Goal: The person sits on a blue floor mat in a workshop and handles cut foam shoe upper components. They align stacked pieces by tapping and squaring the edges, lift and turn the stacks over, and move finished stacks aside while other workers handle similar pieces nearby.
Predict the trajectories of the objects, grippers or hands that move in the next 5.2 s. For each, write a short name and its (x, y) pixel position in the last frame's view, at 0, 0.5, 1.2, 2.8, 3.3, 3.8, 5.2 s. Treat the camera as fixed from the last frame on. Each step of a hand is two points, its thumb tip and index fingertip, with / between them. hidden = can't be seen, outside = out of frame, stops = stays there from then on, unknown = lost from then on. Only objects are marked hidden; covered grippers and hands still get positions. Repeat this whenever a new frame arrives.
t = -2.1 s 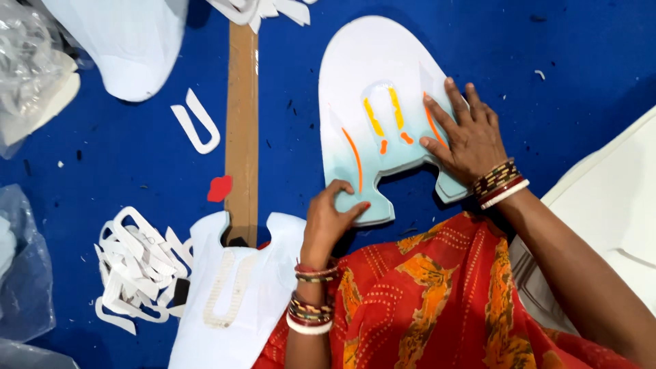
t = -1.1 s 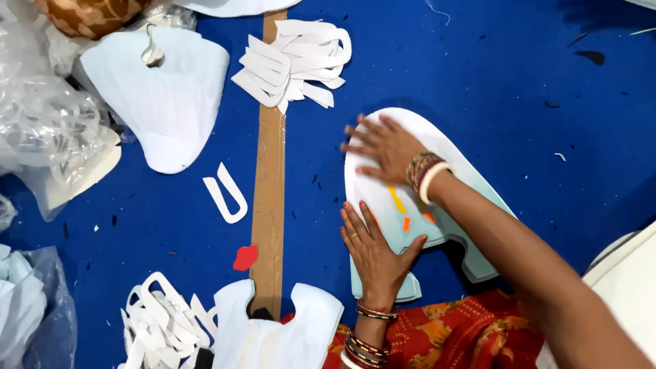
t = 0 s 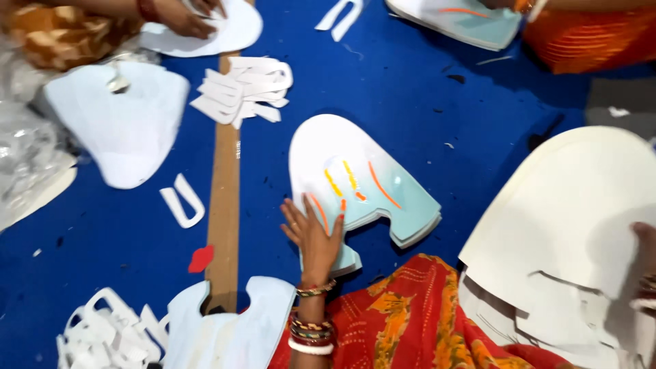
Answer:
cream foam lining sheet: (476, 224) (411, 208) (314, 180) (280, 231) (280, 231) (280, 231) hidden
white and teal shoe upper with orange stripes: (223, 330) (223, 330) (223, 330) (220, 219) (225, 247) (243, 332) (348, 191)
white and teal shoe upper with orange stripes: hidden hidden hidden outside (261, 359) outside (239, 331)
left hand: (345, 218)/(301, 195) (465, 279)/(444, 214) (295, 234)/(279, 219) outside outside outside (332, 233)/(300, 207)

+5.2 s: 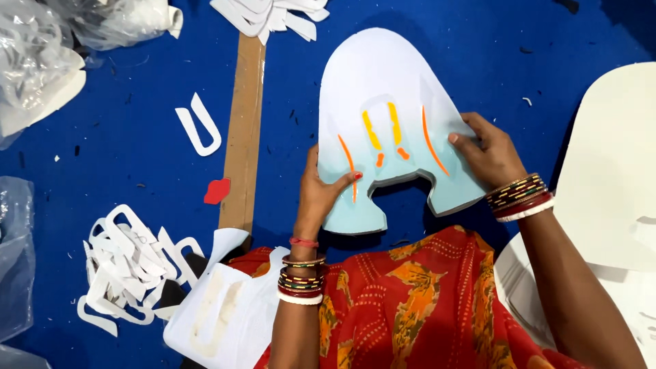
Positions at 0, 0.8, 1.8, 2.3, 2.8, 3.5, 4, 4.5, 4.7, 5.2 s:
white and teal shoe upper with orange stripes: (387, 128) (388, 132) (387, 132) (384, 131) (389, 128) (402, 130) (390, 138) (385, 128) (384, 111) (401, 140)
left hand: (361, 176)/(329, 141) (361, 173)/(327, 143) (361, 173)/(327, 145) (358, 176)/(318, 139) (357, 204)/(349, 189) (400, 160)/(370, 127) (406, 173)/(356, 133) (399, 172)/(395, 131) (401, 176)/(395, 144) (390, 164)/(385, 131)
right hand: (450, 136)/(456, 120) (438, 160)/(459, 113) (440, 163)/(456, 115) (432, 163)/(441, 118) (428, 172)/(431, 131) (430, 153)/(436, 113) (387, 81)/(384, 55) (383, 30)/(386, 11) (369, 135)/(357, 88) (382, 50)/(381, 5)

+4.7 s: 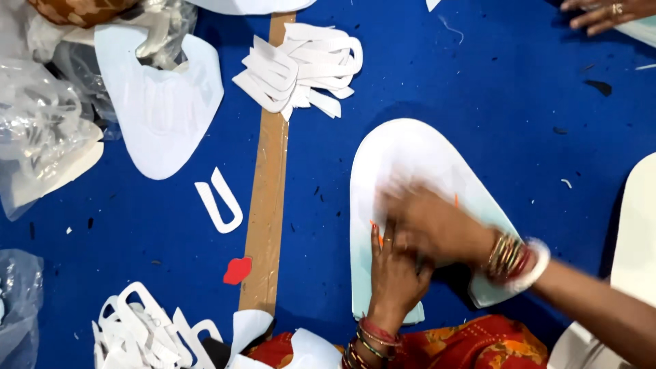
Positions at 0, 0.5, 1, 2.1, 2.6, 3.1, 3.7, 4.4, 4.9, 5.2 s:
white and teal shoe upper with orange stripes: (415, 200) (432, 228) (432, 228) (432, 228) (432, 228) (432, 228) hidden hidden hidden hidden
cream foam lining sheet: (636, 225) (636, 225) (636, 225) hidden hidden hidden (422, 176) (436, 194) stops
white and teal shoe upper with orange stripes: (292, 352) (292, 352) (292, 352) (292, 352) (292, 352) (292, 352) (277, 364) outside (290, 241) (299, 240)
left hand: (431, 260)/(423, 226) (419, 248)/(413, 213) (372, 198)/(346, 173) (438, 301)/(383, 235) (404, 322)/(374, 276) (442, 359)/(413, 301) outside outside (289, 300)/(242, 286) (278, 266)/(263, 256)
right hand: (401, 225)/(388, 179) (407, 135)/(406, 95) (404, 193)/(404, 154) unknown

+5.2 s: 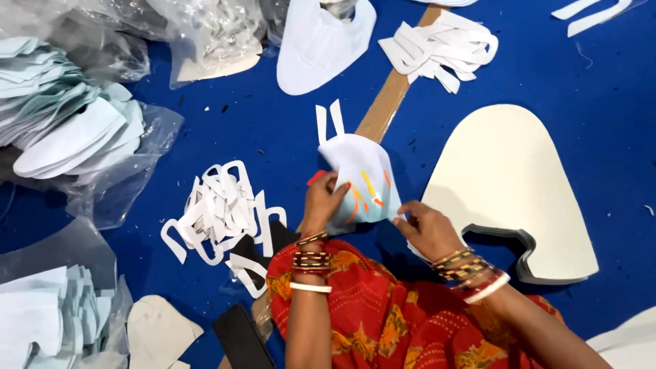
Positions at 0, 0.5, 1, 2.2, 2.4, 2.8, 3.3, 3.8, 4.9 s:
white and teal shoe upper with orange stripes: (364, 182) (433, 237) (484, 259) (596, 246) (608, 244) (615, 269) (554, 198) (544, 212) (490, 204)
left hand: (349, 184)/(337, 175) (374, 312)/(406, 296) (390, 350)/(398, 323) (494, 271)/(490, 260) (493, 267)/(490, 256) (271, 228)/(242, 209) (496, 314)/(470, 227) (439, 212)/(438, 202) (451, 230)/(432, 185)
right hand: (399, 222)/(402, 211) (473, 198)/(449, 132) (540, 254)/(532, 218) outside outside outside outside outside (528, 233)/(542, 213)

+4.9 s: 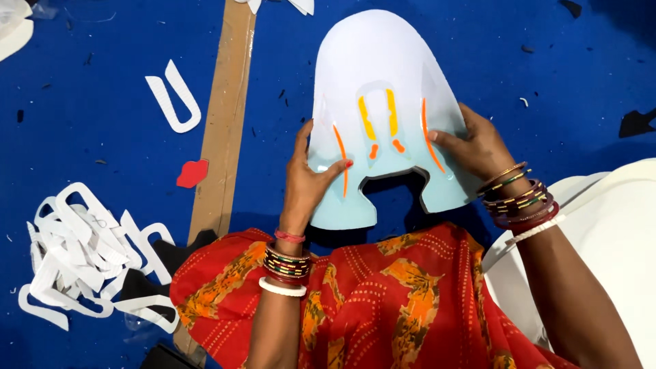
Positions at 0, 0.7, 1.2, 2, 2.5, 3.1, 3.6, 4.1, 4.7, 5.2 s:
left hand: (352, 164)/(316, 118) (355, 164)/(319, 120) (356, 167)/(317, 121) (355, 167)/(316, 121) (339, 197)/(321, 157) (344, 206)/(330, 188) (340, 183)/(330, 160) (379, 160)/(343, 120) (382, 158)/(349, 110) (383, 156)/(351, 107)
right hand: (428, 136)/(439, 106) (429, 143)/(460, 113) (453, 177)/(474, 130) (455, 170)/(493, 114) (416, 154)/(417, 116) (362, 177)/(370, 118) (365, 166)/(369, 115) (396, 108)/(415, 70) (377, 25)/(378, 19) (382, 27)/(386, 24)

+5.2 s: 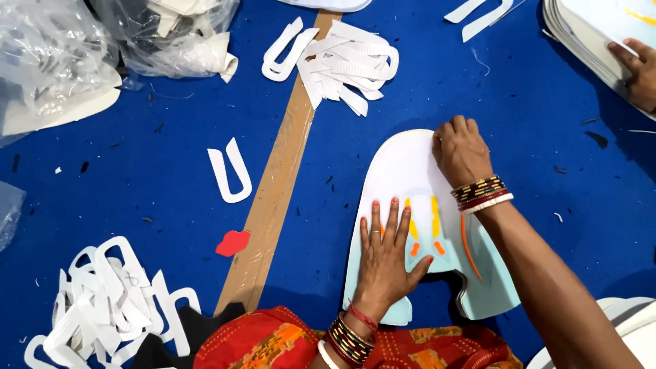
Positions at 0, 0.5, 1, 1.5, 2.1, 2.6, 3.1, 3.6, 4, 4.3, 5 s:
cream foam lining sheet: (630, 338) (630, 338) (630, 338) (630, 338) outside outside outside outside (422, 246) (428, 229) (428, 229)
pale blue shoe upper with U-shaped patch: hidden hidden hidden hidden (218, 154) (218, 154) (218, 154) (218, 154) (218, 154) (228, 156) (247, 208)
left hand: (430, 256)/(405, 206) (432, 251)/(404, 199) (423, 219)/(381, 178) (419, 214)/(390, 175) (404, 201)/(379, 164) (385, 288)/(387, 263) outside outside (340, 235)/(320, 210) (228, 195)/(196, 204) (200, 251)/(209, 240)
right hand: (438, 139)/(441, 138) (447, 204)/(455, 193) (441, 210)/(462, 174) (394, 177)/(388, 147) (614, 303)/(636, 290) outside unknown

